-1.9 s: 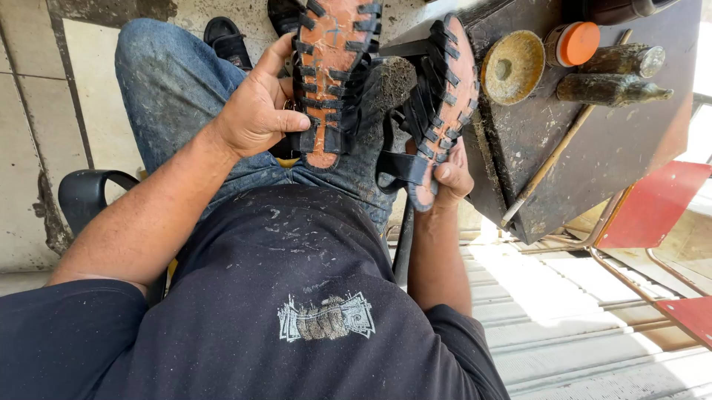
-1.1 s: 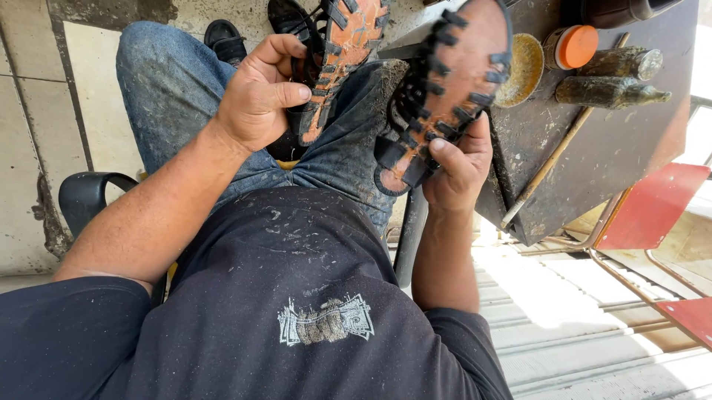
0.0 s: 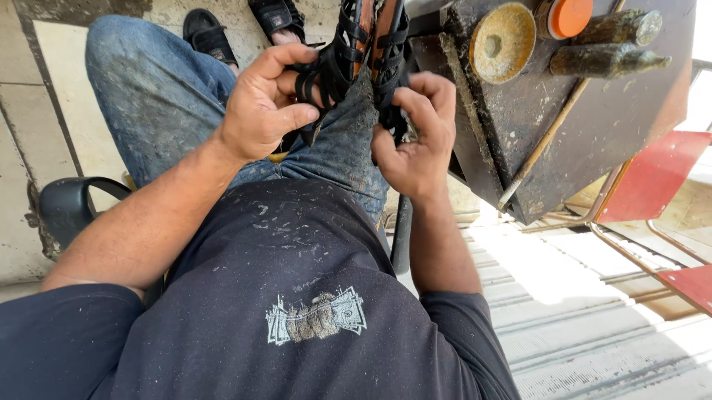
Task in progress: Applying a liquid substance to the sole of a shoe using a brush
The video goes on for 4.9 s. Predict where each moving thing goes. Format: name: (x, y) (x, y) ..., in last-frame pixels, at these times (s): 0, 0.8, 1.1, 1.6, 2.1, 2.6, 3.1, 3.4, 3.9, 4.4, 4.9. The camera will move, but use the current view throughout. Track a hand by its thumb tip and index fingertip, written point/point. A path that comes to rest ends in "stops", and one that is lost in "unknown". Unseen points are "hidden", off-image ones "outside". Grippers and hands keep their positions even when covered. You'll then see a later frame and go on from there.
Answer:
black strappy sandal with brown sole: (337, 61) (340, 135) (341, 143) (347, 149) (359, 143) (358, 146) (360, 148) (355, 145) (359, 136) (359, 145) (361, 136)
black strappy sandal with brown sole: (389, 61) (342, 177) (342, 184) (344, 192) (352, 191) (351, 190) (353, 190) (340, 195) (336, 190) (337, 192) (340, 187)
left hand: (318, 112)/(314, 57) (314, 136)/(330, 144) (306, 150)/(344, 146) (302, 197)/(334, 154) (287, 206)/(320, 164) (250, 240)/(310, 177) (270, 212)/(305, 176) (253, 183)/(301, 163) (271, 159)/(307, 147) (261, 174)/(304, 166) (255, 163)/(302, 156)
right hand: (387, 128)/(392, 102) (352, 193)/(349, 195) (351, 204)/(349, 204) (349, 215)/(343, 212) (382, 204)/(415, 179) (390, 194)/(420, 201) (378, 198)/(387, 198) (375, 202)/(384, 206) (388, 192)/(387, 195) (385, 195)/(387, 199) (387, 187)/(386, 192)

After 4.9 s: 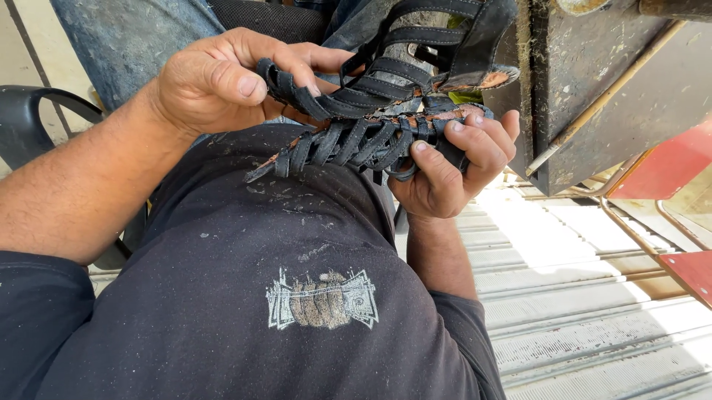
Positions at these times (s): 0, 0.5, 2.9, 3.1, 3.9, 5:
black strappy sandal with brown sole: (400, 69) (398, 75) (357, 12) outside (333, 33) outside
black strappy sandal with brown sole: (376, 142) (373, 143) (621, 97) stops
right hand: (421, 144)/(419, 150) (425, 144)/(418, 152) (392, 100)/(434, 30) (371, 77)/(403, 59) (350, 35)/(371, 16) (398, 67)/(450, 43)

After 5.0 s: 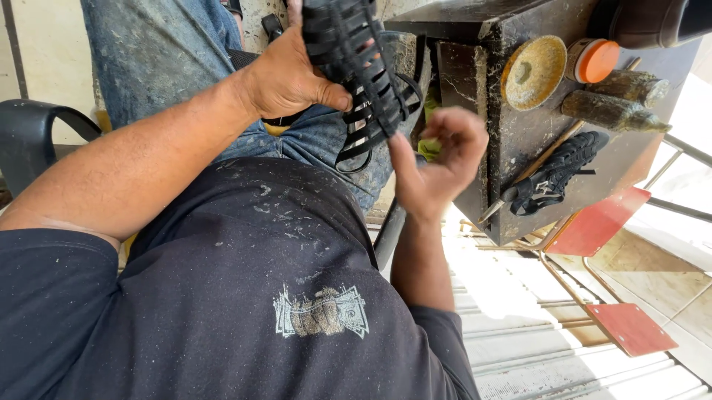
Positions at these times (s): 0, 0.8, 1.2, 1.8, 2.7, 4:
black strappy sandal with brown sole: (358, 69) (364, 86) (368, 89) (381, 83) (386, 74) (376, 71)
left hand: (348, 106)/(364, 45) (332, 56)/(358, 44) (333, 40)/(365, 26) (361, 121)/(384, 35) (382, 104)/(369, 17) (364, 101)/(365, 25)
right hand: (401, 132)/(442, 122) (481, 161)/(449, 72) (483, 160)/(443, 65) (498, 159)/(466, 61) (446, 107)/(407, 79) (398, 103)/(378, 83)

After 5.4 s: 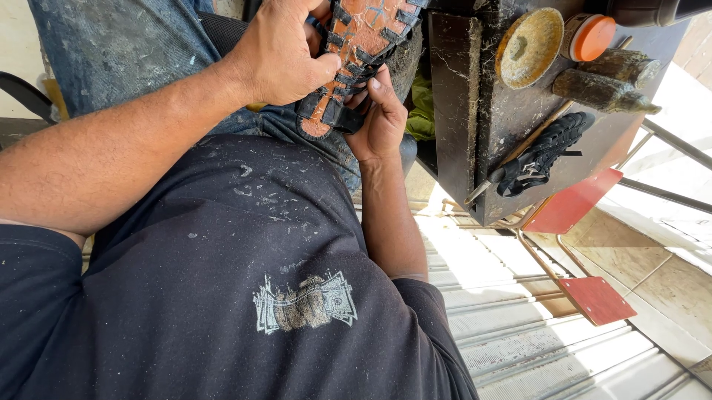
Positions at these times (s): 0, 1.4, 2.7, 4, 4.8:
black strappy sandal with brown sole: (354, 53) (337, 50) (349, 64) (347, 23) (310, 14)
left hand: (330, 55)/(326, 34) (314, 48)/(318, 34) (293, 109)/(331, 32) (299, 34)/outside (266, 12)/outside
right hand: (371, 81)/(364, 45) (359, 82)/(367, 60) (495, 102)/(414, 21) (507, 126)/(452, 10) (315, 111)/(359, 78)

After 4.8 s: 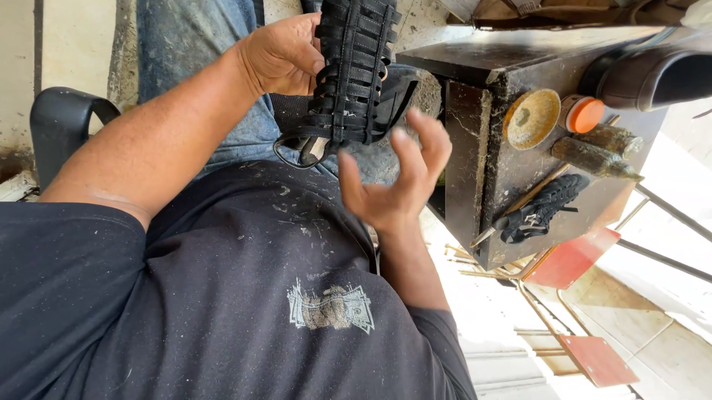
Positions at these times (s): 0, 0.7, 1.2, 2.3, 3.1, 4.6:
black strappy sandal with brown sole: (354, 76) (390, 60) (390, 49) (346, 3) (373, 28) (363, 42)
left hand: (322, 72)/(363, 51) (356, 73)/(376, 23) (367, 46)/outside (325, 9)/outside outside outside/(328, 0)
right hand: (352, 148)/(392, 127) (432, 62)/(442, 75) (438, 50)/(445, 55) (366, 106)/(401, 82) (401, 100)/(421, 103) (412, 87)/(412, 92)

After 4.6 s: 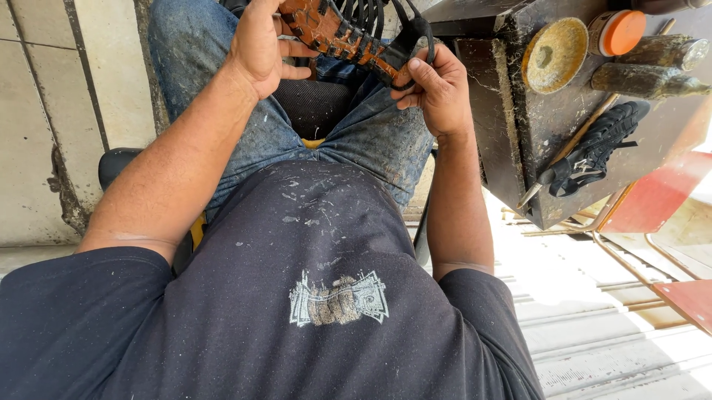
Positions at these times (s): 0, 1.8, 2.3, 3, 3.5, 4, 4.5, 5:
black strappy sandal with brown sole: (350, 33) hidden hidden (388, 43) (379, 39) (387, 43) (419, 59) (431, 65)
black strappy sandal with brown sole: (593, 149) (624, 199) (570, 195) (600, 201) (609, 191) (593, 167) (592, 136) (591, 148)
right hand: (411, 63)/(413, 67) (615, 214)/(623, 206) (564, 194)/(600, 201) (598, 201)/(624, 214) (604, 205)/(643, 209) (593, 190)/(632, 188) (590, 162)/(615, 163) (489, 122)/(530, 90)

